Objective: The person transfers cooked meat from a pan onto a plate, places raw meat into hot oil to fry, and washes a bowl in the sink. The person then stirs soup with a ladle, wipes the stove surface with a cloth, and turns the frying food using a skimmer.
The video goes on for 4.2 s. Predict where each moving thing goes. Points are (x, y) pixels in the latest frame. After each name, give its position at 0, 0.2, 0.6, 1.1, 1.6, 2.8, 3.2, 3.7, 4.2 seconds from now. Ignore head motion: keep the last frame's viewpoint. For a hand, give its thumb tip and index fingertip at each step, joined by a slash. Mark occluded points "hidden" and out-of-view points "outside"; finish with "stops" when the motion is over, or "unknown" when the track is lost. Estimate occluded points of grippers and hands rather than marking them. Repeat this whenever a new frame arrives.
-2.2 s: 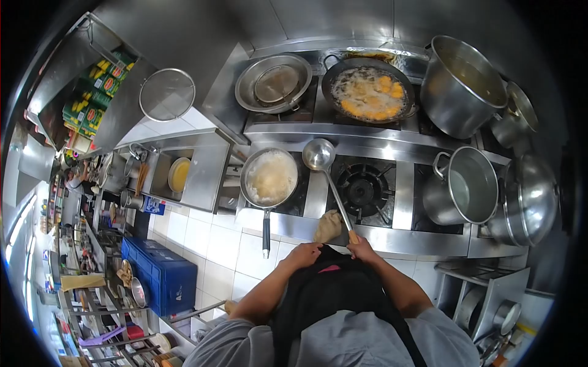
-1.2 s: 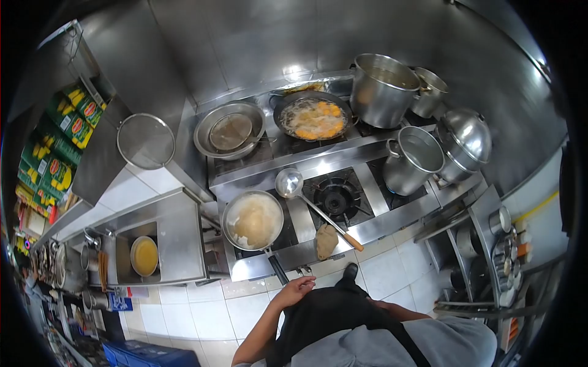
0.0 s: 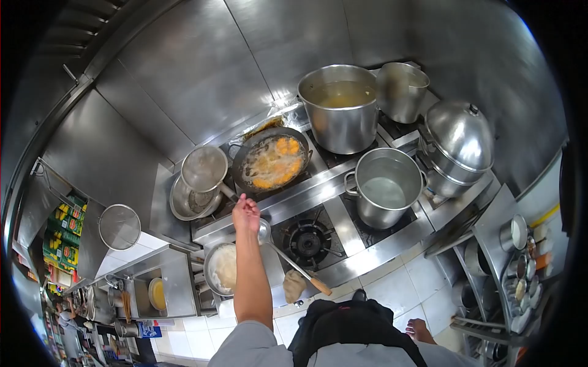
wire mesh skimmer: (206, 170) (238, 151) (272, 139) (269, 141) (280, 146) (251, 162) (246, 165) (234, 152) (231, 146)
left hand: (240, 195)/(241, 192) (261, 187)/(261, 186) (277, 182)/(281, 185) (273, 181)/(277, 187) (276, 202)/(278, 198) (250, 184)/(257, 183) (240, 188)/(247, 186) (238, 187)/(241, 190) (233, 187)/(237, 192)
right hand: (410, 318)/(409, 319) (415, 304)/(413, 305) (405, 323)/(403, 323) (406, 335)/(403, 336) (420, 301)/(418, 300) (414, 325)/(412, 325) (416, 317)/(413, 317) (417, 313)/(415, 314) (415, 319)/(413, 319)

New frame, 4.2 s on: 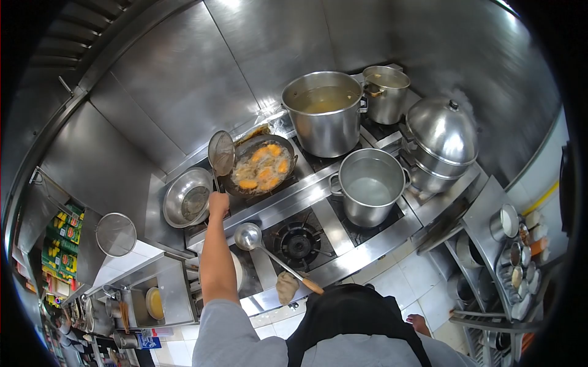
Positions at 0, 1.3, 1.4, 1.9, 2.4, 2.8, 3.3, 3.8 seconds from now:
wire mesh skimmer: (221, 154) (233, 166) (225, 162) (245, 162) (242, 166) (233, 165) (224, 155) (251, 168)
left hand: (223, 193)/(227, 197) (213, 200)/(218, 202) (210, 198)/(214, 201) (243, 194)/(246, 195) (231, 199)/(235, 199) (224, 202)/(227, 203) (216, 191)/(218, 191) (242, 200)/(245, 200)

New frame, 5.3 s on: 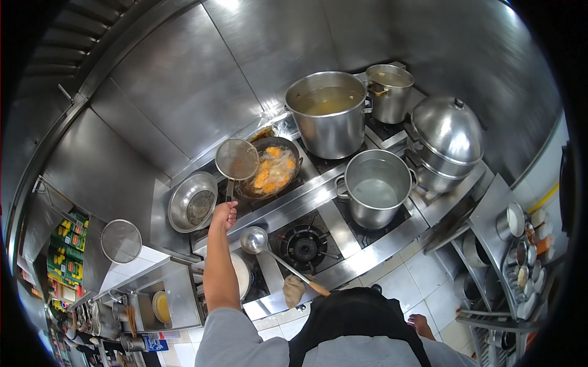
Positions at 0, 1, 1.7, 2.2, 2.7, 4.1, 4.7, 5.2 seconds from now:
wire mesh skimmer: (236, 161) (243, 162) (239, 173) (250, 177) (240, 164) (231, 170) (245, 170) (233, 167)
left hand: (232, 202)/(236, 201) (240, 204)/(244, 203) (233, 210)/(237, 212) (242, 212)/(245, 211) (242, 209)/(246, 206) (233, 208)/(236, 211) (247, 212)/(249, 212) (233, 207)/(236, 207)

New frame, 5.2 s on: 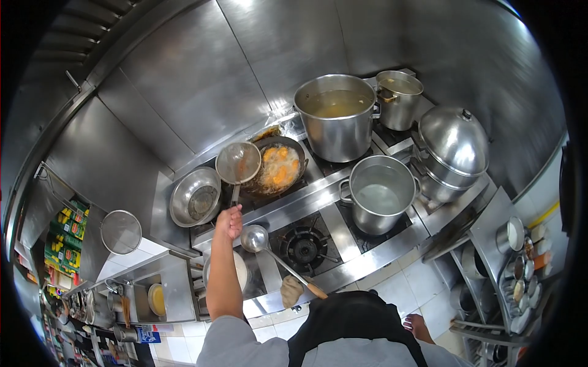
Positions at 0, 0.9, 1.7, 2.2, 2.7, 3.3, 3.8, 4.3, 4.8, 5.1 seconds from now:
wire mesh skimmer: (238, 164) (258, 169) (221, 130) (209, 172) (200, 215) (141, 300) (140, 290) (142, 303) (194, 236) (201, 201)
left hand: (236, 205)/(239, 205) (260, 203)/(263, 201) (233, 192)/(242, 187) unknown
right hand: (409, 314)/(407, 314) (408, 320)/(406, 320) (403, 336)/(402, 336) unknown

